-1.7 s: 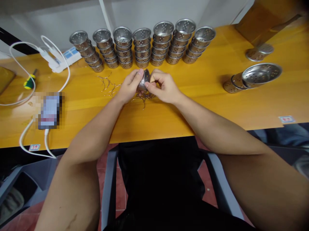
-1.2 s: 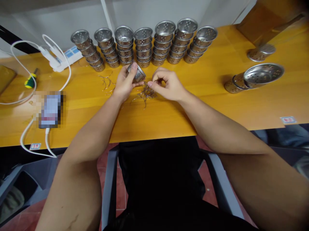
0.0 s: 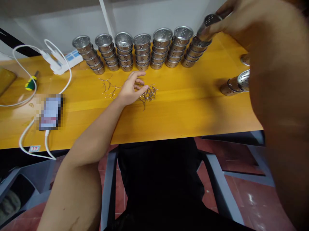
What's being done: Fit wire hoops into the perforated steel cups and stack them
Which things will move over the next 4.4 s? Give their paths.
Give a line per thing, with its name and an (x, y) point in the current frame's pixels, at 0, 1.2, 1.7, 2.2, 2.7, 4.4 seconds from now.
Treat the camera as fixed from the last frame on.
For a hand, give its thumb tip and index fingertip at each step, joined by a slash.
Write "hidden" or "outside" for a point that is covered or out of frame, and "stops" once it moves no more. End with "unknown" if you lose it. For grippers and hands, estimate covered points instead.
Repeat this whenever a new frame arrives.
perforated steel cup: (209, 28) (206, 34) stops
perforated steel cup: (244, 80) (244, 80) (216, 75) (184, 77) (140, 79) (135, 73)
perforated steel cup: (234, 85) (234, 85) (206, 81) (199, 77) (193, 73) (193, 73)
perforated steel cup: (226, 89) (226, 89) (200, 85) (192, 83) (184, 80) (184, 80)
left hand: (145, 88)/(146, 75) (145, 88)/(146, 76) (145, 88)/(146, 77) (150, 94)/(147, 70) (150, 87)/(141, 68) (139, 75)/(133, 67)

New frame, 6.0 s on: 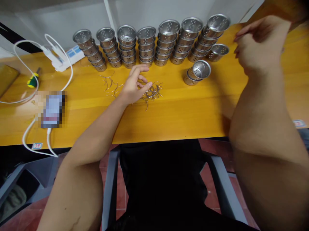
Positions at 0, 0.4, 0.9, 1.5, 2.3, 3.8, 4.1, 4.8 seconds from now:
perforated steel cup: (200, 71) (185, 70) (151, 74) (149, 78) (140, 70) hidden hidden (230, 44)
perforated steel cup: (191, 78) (179, 81) (179, 81) (180, 80) (180, 80) (180, 80) (180, 80) (177, 81)
left hand: (149, 84)/(149, 71) (149, 85)/(149, 71) (152, 86)/(151, 69) (148, 89)/(150, 72) (141, 75)/(136, 62) (150, 88)/(149, 73) stops
right hand: (244, 38)/(235, 33) (185, 82)/(189, 80) (149, 93)/(157, 83) (154, 80)/(158, 85) (148, 92)/(151, 86) unknown

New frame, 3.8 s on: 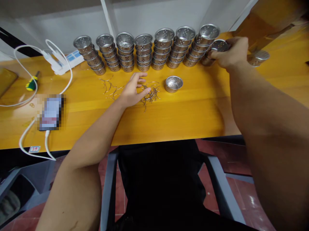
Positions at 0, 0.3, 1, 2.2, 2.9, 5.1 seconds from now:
perforated steel cup: (173, 84) (173, 84) (172, 84) (145, 84) (140, 80) (224, 43)
left hand: (147, 91)/(147, 76) (148, 91)/(148, 78) (148, 92)/(148, 78) (135, 68)/(150, 82) (129, 67)/(145, 79) (147, 92)/(147, 79)

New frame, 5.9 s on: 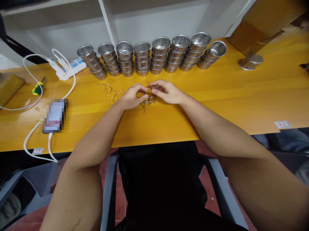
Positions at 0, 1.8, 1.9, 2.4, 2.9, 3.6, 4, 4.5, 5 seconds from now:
perforated steel cup: (86, 53) (81, 28) (112, 48) (139, 83) (140, 83) (136, 87) (141, 86) (139, 89) (142, 88)
thin wire hoop: hidden hidden hidden hidden (151, 94) (155, 78) (156, 75) (157, 78) (153, 77)
left hand: (146, 97)/(146, 92) (100, 56)/(73, 25) (122, 68)/(99, 38) (145, 94)/(135, 73) (147, 96)/(136, 74) (149, 98)/(135, 74) (148, 99)/(139, 76) (149, 100)/(139, 79) (151, 100)/(141, 80)
right hand: (150, 92)/(146, 88) (151, 91)/(149, 89) (152, 91)/(149, 89) (154, 99)/(151, 98) (152, 93)/(152, 95) (153, 86)/(154, 81) (153, 87)/(156, 80) (157, 78)/(157, 80) (152, 80)/(152, 79)

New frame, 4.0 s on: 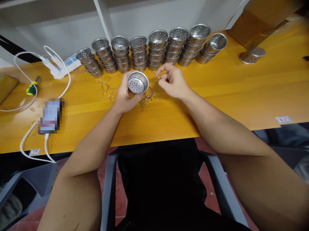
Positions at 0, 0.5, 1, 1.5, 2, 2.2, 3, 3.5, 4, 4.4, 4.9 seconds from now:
perforated steel cup: (138, 83) (136, 87) (139, 86) (142, 89) (143, 90) (143, 90) (145, 91) (142, 90) (142, 90) (142, 90) (139, 86)
thin wire hoop: (154, 72) (154, 74) (151, 74) (147, 82) (146, 83) (146, 83) (146, 86) (144, 89) (143, 90) (143, 90) (140, 86)
left hand: (146, 97)/(136, 73) (147, 97)/(136, 76) (149, 98)/(139, 77) (151, 105)/(142, 82) (151, 104)/(143, 82) (151, 103)/(143, 82) (152, 100)/(146, 85) (151, 103)/(144, 83) (153, 100)/(144, 84) (152, 101)/(144, 83) (149, 97)/(139, 77)
right hand: (151, 84)/(154, 77) (154, 74)/(155, 77) (149, 77)/(149, 76) (144, 84)/(147, 84) (143, 86)/(147, 84) (144, 86)/(146, 85) (144, 84)/(146, 85) (144, 91)/(150, 88) (143, 95)/(148, 90) (141, 96)/(147, 89) (144, 90)/(148, 89)

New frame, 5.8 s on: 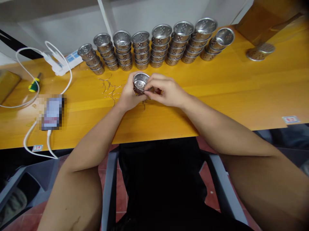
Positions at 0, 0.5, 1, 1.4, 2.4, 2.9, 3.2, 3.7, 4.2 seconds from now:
perforated steel cup: (141, 83) (161, 79) (180, 75) (197, 72) stops
perforated steel cup: (86, 51) (86, 51) (86, 51) (86, 51) (86, 52) (86, 51) (74, 38) (140, 77) (153, 86)
thin wire hoop: (143, 88) (163, 81) (182, 75) (198, 70) stops
left hand: (150, 98)/(142, 74) (146, 92)/(140, 74) (144, 89)/(138, 72) (111, 67)/(98, 54) (90, 51)/(76, 45) (95, 54)/(74, 42) (90, 50)/(76, 34) (145, 81)/(141, 75) (154, 101)/(147, 77)

